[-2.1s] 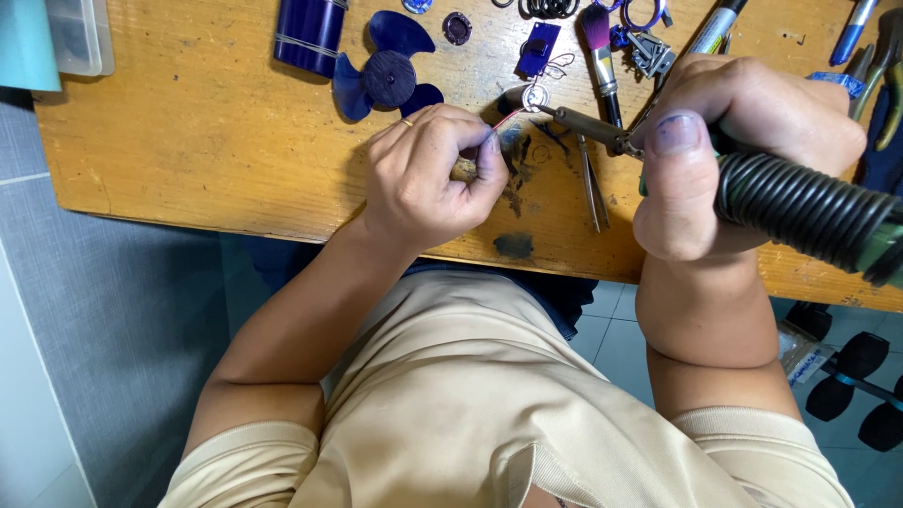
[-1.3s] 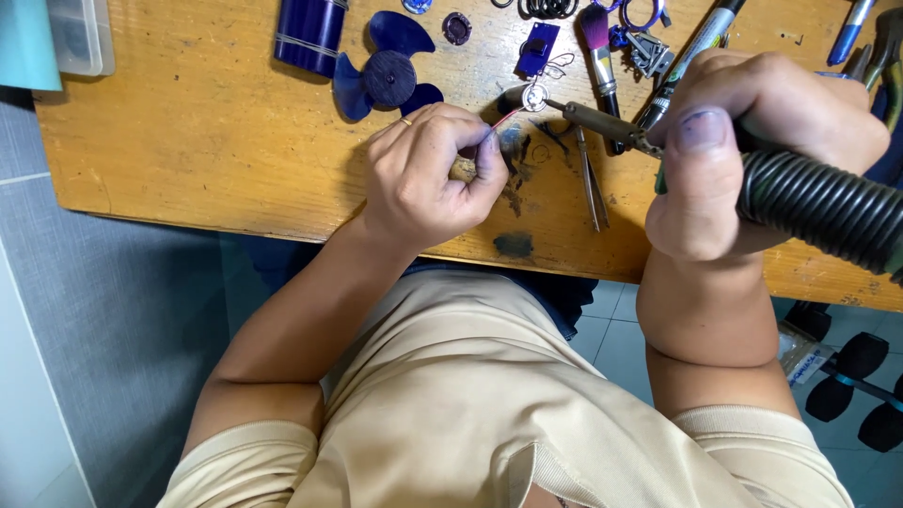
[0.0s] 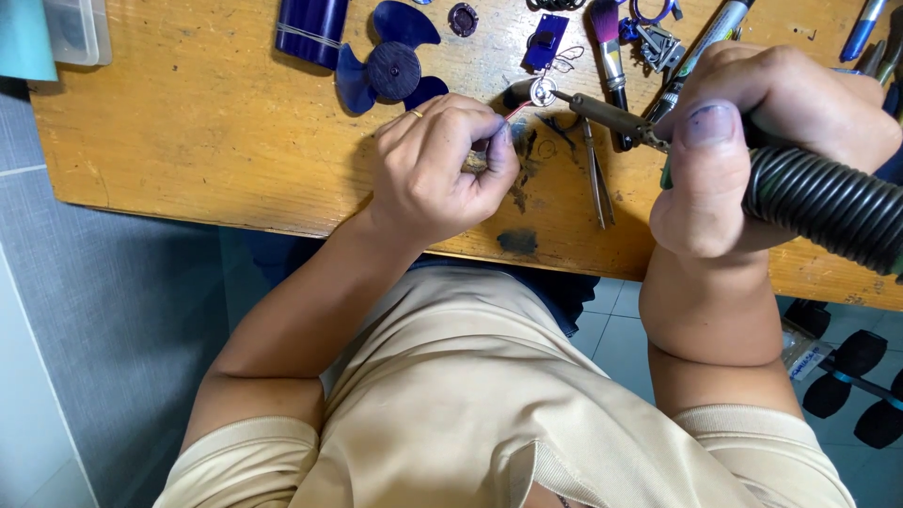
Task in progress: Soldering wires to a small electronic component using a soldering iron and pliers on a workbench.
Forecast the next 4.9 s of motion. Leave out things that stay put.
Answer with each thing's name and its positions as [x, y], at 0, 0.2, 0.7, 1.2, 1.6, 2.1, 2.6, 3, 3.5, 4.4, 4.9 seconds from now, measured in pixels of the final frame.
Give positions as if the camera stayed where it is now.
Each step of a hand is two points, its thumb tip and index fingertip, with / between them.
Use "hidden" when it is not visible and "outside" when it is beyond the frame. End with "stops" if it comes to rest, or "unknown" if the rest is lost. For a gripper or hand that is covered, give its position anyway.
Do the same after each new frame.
soldering iron with cord-wrapped green handle: [769, 182] [768, 183] [755, 182] [775, 184] [760, 185] [829, 213] [769, 187] [765, 188] [824, 219] [763, 190] [748, 188]
left hand: [501, 124]/[491, 129] [499, 122]/[489, 129] [500, 121]/[491, 129] [500, 122]/[490, 129] [498, 122]/[489, 129] [497, 132]/[484, 134] [499, 123]/[489, 129] [499, 124]/[490, 130] [479, 138]/[466, 141] [498, 117]/[491, 125] [499, 119]/[491, 128]
right hand: [701, 106]/[681, 127] [700, 109]/[683, 127] [681, 110]/[672, 131] [710, 109]/[687, 125] [693, 111]/[677, 130] [773, 135]/[731, 143] [703, 110]/[684, 132] [698, 112]/[682, 135] [768, 136]/[718, 155] [696, 114]/[685, 142] [685, 118]/[676, 142]

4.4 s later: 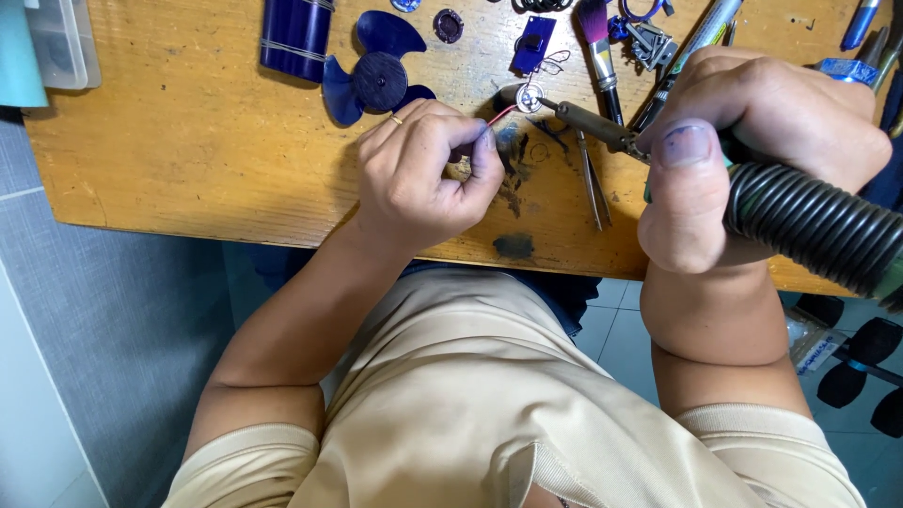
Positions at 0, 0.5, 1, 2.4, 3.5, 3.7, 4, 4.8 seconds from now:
soldering iron with cord-wrapped green handle: [749, 196] [735, 193] [811, 213] [748, 194] [760, 176] [757, 174] [768, 181] [768, 188]
right hand: [676, 121]/[670, 147] [666, 124]/[661, 146] [747, 131]/[704, 145] [672, 121]/[662, 142] [684, 106]/[672, 132] [682, 103]/[668, 132] [696, 102]/[675, 132] [695, 104]/[676, 136]

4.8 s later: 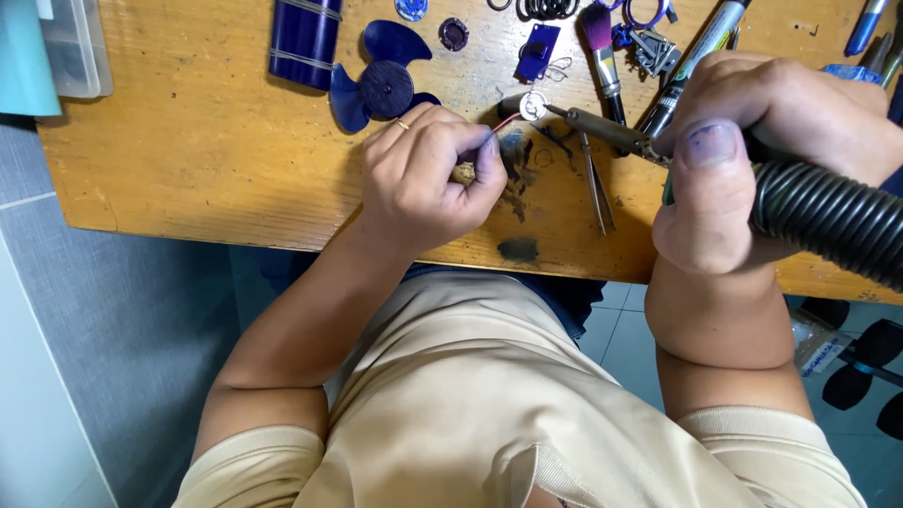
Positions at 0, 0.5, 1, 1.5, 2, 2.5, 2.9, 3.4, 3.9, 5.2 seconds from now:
soldering iron with cord-wrapped green handle: [773, 198] [754, 191] [747, 190] [743, 194] [868, 167] [758, 192] [731, 121] [758, 89] [736, 83] [692, 125]
blue cylindrical battery with wires: [521, 107] [528, 113] [526, 120] [523, 118] [528, 141] [527, 114] [509, 137] [534, 156] stops
left hand: [487, 133]/[479, 139] [486, 135]/[479, 139] [481, 136]/[473, 143] [480, 136]/[472, 144] [483, 156]/[473, 151] [531, 157]/[520, 146] [500, 186]/[497, 164] outside outside [448, 34]/[462, 34]
right hand: [700, 114]/[681, 144] [683, 121]/[666, 145] [671, 125]/[660, 148] [668, 127]/[661, 152] [848, 83]/[767, 53] [689, 114]/[722, 86] [674, 61]/[715, 3] [713, 7]/outside [687, 14]/outside [640, 52]/[679, 28]

